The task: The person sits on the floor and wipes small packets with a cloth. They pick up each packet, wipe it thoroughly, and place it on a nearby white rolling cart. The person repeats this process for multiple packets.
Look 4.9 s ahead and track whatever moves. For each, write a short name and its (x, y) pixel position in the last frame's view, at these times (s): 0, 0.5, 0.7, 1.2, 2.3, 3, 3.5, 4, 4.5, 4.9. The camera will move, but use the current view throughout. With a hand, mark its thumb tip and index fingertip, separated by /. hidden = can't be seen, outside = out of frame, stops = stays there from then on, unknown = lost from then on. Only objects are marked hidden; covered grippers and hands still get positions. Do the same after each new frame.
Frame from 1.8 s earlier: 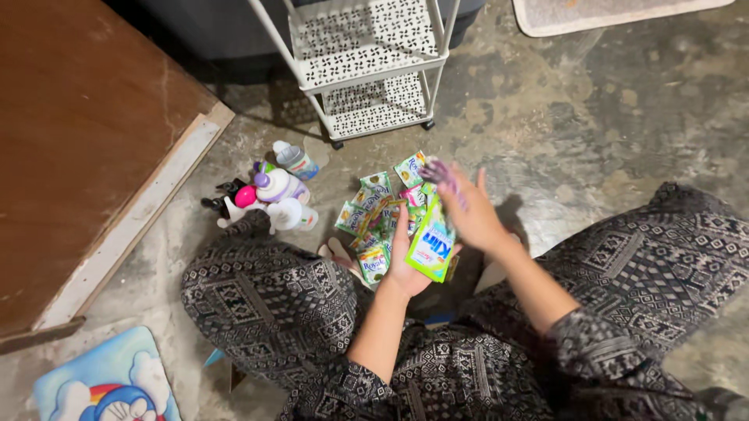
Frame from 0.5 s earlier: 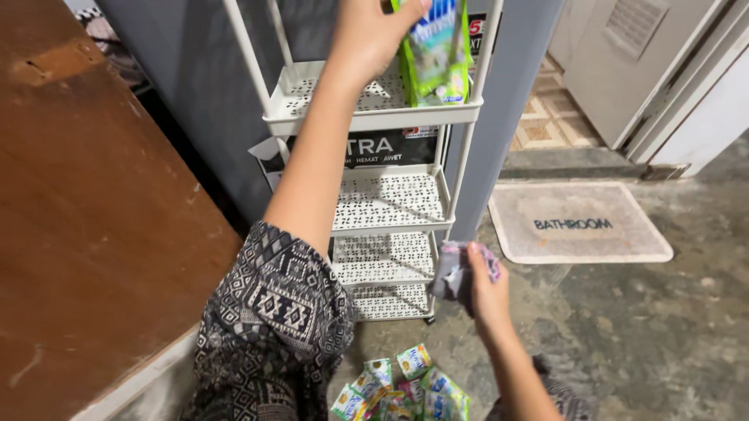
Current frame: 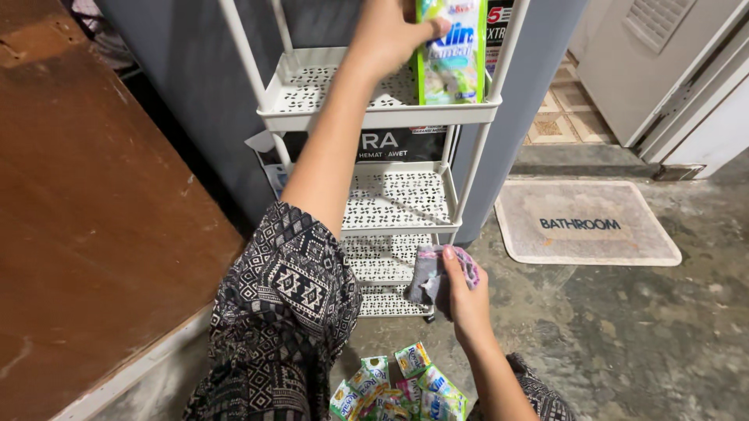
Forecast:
gray and pink cloth: (439, 274) (438, 272) (430, 277) (456, 343) (453, 387) (462, 356) (398, 402) (397, 405) (398, 374) (406, 352)
green Klin detergent packet: (452, 49) (449, 53) (440, 73) hidden hidden hidden hidden hidden hidden hidden
green Klin detergent packet: (441, 409) (441, 409) (441, 409) hidden hidden (399, 365) (405, 365) (394, 356) (395, 367) (397, 376)
left hand: (447, 26)/(435, 9) (451, 69)/(418, 21) (448, 79)/(422, 49) (394, 352)/(402, 343) (404, 393)/(406, 393) (398, 339)/(425, 330) (413, 356)/(432, 349) (390, 348)/(418, 333) (407, 344)/(429, 330) (401, 347)/(425, 334)
right hand: (449, 250)/(439, 269) (447, 250)/(438, 263) (440, 254)/(430, 267) (457, 346)/(458, 340) (458, 383)/(467, 380) (466, 377)/(465, 341) (401, 419)/(398, 376) (392, 420)/(397, 373) (396, 375)/(393, 343) (394, 366)/(389, 338)

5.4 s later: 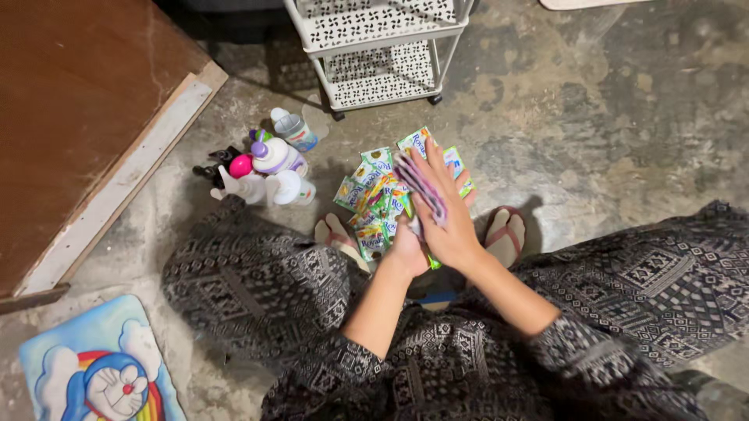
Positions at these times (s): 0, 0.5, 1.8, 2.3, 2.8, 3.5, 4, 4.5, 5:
gray and pink cloth: (420, 187) (479, 233) (528, 175) (434, 189) (423, 208) (469, 155) (439, 213) (406, 245) (413, 231)
green Klin detergent packet: (419, 232) (401, 213) (427, 199) (429, 223) (436, 224) (446, 225) (417, 205) (413, 194) (416, 192)
left hand: (412, 186)/(439, 159) (373, 178)/(417, 151) (422, 185)/(429, 171) (403, 187)/(440, 174) (397, 181)/(437, 166) (411, 192)/(450, 181) (359, 196)/(410, 168) (361, 189)/(405, 159) (367, 187)/(415, 166)
right hand: (412, 204)/(412, 159) (480, 229)/(463, 225) (530, 179)/(523, 164) (433, 207)/(429, 165) (420, 214)/(415, 179) (485, 148)/(474, 158) (435, 221)/(430, 194) (408, 273)/(396, 239) (410, 252)/(404, 213)

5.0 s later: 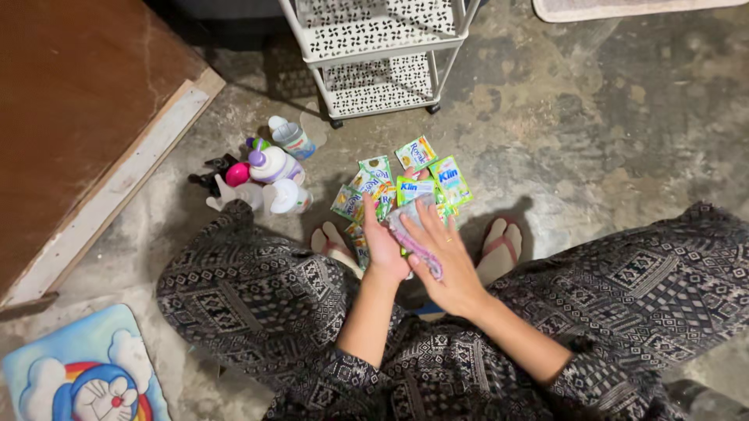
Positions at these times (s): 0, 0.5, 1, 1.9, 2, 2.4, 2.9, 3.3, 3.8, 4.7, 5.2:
gray and pink cloth: (412, 236) (420, 203) (400, 262) (400, 259) (407, 227) (427, 218) (414, 230) (447, 191) (525, 160) (461, 223) (508, 151)
green Klin detergent packet: (414, 196) (423, 243) (404, 203) (411, 209) (403, 251) (408, 231) (411, 196) (427, 233) (435, 234) (424, 192) (420, 104)
left hand: (365, 191)/(414, 170) (383, 195)/(434, 187) (349, 193)/(404, 170) (358, 205)/(413, 184) (365, 203)/(417, 187) (360, 203)/(416, 187) (377, 190)/(414, 167) (427, 231)/(435, 198) (425, 239)/(444, 215) (387, 190)/(383, 157) (433, 130)/(436, 127)
right hand: (408, 258)/(403, 218) (417, 209)/(407, 178) (400, 287)/(394, 247) (395, 275)/(387, 236) (403, 234)/(398, 198) (418, 235)/(436, 198) (410, 235)/(418, 196) (446, 192)/(440, 177) (550, 105)/(539, 141) (437, 223)/(431, 220) (489, 128)/(486, 124)

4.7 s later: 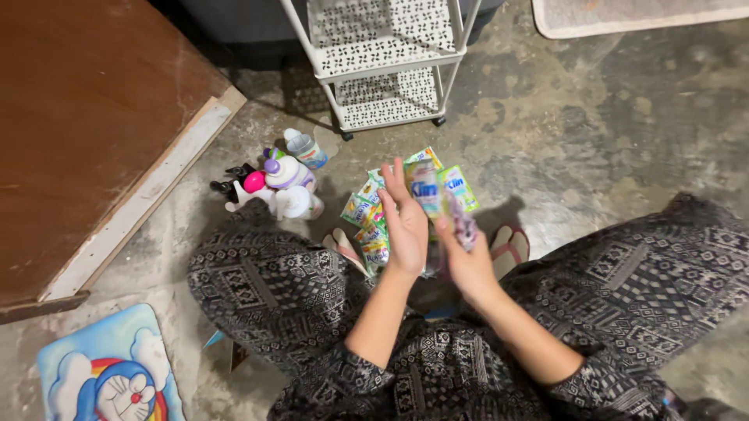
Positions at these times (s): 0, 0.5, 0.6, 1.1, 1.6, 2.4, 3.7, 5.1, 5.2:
gray and pink cloth: (460, 222) (498, 152) (537, 78) outside outside outside (460, 181) (438, 222) (432, 242)
green Klin detergent packet: (425, 193) (416, 111) (410, 22) outside outside hidden hidden hidden hidden
green Klin detergent packet: (456, 187) (456, 187) (456, 187) (456, 187) (456, 187) (456, 187) hidden (430, 190) (438, 199)
left hand: (388, 190)/(386, 160) (427, 133)/(430, 130) (417, 62)/(420, 49) outside outside unknown
right hand: (437, 222)/(432, 220) (479, 131)/(478, 128) (527, 57)/(526, 61) outside outside outside (460, 175)/(460, 179) (434, 231)/(440, 195) (433, 244)/(438, 208)

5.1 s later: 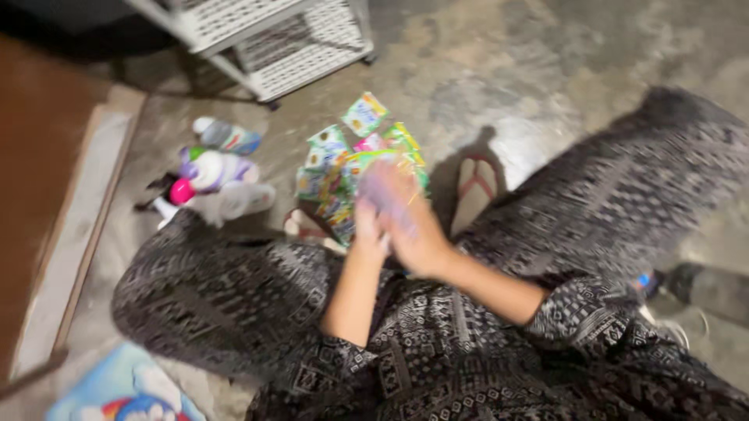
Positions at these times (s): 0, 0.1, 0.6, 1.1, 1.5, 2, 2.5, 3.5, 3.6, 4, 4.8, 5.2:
gray and pink cloth: (387, 199) (386, 224) (443, 173) (448, 174) (483, 160) (416, 205) (447, 195) (402, 189) (402, 200) (412, 135) (442, 164) (371, 184)
green Klin detergent packet: (372, 161) (380, 170) (398, 203) (414, 232) (427, 200) (392, 162) (394, 191) (371, 188) (375, 186) (377, 196) (358, 187) (380, 218)
left hand: (374, 167)/(396, 151) (365, 162)/(381, 136) (418, 165)/(432, 148) (427, 195)/(447, 209) (406, 165)/(445, 158) (385, 162)/(396, 133) (392, 165)/(412, 161) (331, 172)/(361, 139) (339, 171)/(369, 139) (357, 183)/(377, 166) (348, 187)/(334, 150) (338, 185)/(368, 154)
right hand: (385, 211)/(381, 166) (387, 226)/(383, 181) (431, 191)/(447, 144) (456, 153)/(443, 176) (478, 166)/(472, 154) (402, 219)/(420, 171) (430, 208)/(452, 167) (388, 221)/(384, 185) (396, 208)/(399, 172) (415, 129)/(409, 116) (417, 171)/(420, 173) (363, 216)/(360, 165)

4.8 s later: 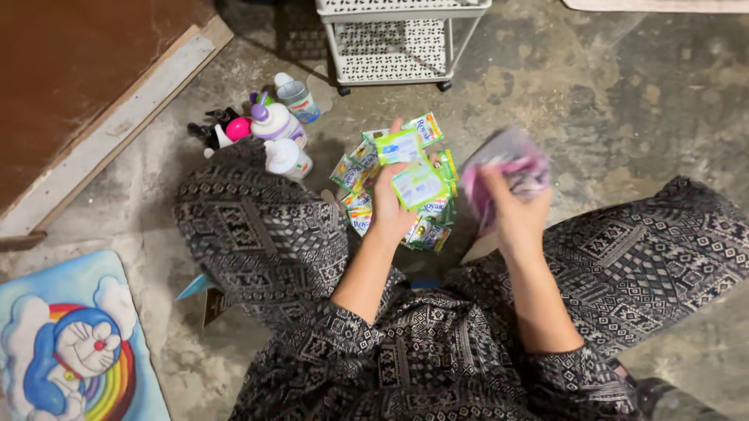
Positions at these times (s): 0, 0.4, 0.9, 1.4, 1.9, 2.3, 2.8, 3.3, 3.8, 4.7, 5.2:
gray and pink cloth: (506, 173) (432, 168) (458, 140) (430, 197) (465, 131) (469, 164) (415, 228) (459, 184) (482, 166) (437, 177) (477, 155)
green Klin detergent packet: (410, 168) (418, 206) (430, 208) (405, 175) (441, 205) (450, 224) (405, 177) (447, 227) (454, 221) (430, 229) (449, 214)
left hand: (404, 164)/(400, 124) (394, 159)/(430, 141) (413, 173)/(446, 165) (353, 159)/(394, 128) (417, 185)/(449, 172) (446, 233)/(473, 208) (360, 163)/(404, 134) (455, 179)/(475, 182) (452, 219)/(467, 205) (418, 169)/(446, 150) (448, 210)/(461, 199)
right hand: (479, 171)/(479, 175) (417, 194)/(426, 147) (469, 134)/(460, 137) (419, 224)/(407, 196) (475, 136)/(464, 115) (464, 155)/(467, 153) (412, 247)/(408, 205) (461, 179)/(453, 166) (496, 134)/(484, 145) (431, 194)/(432, 152) (477, 139)/(473, 139)

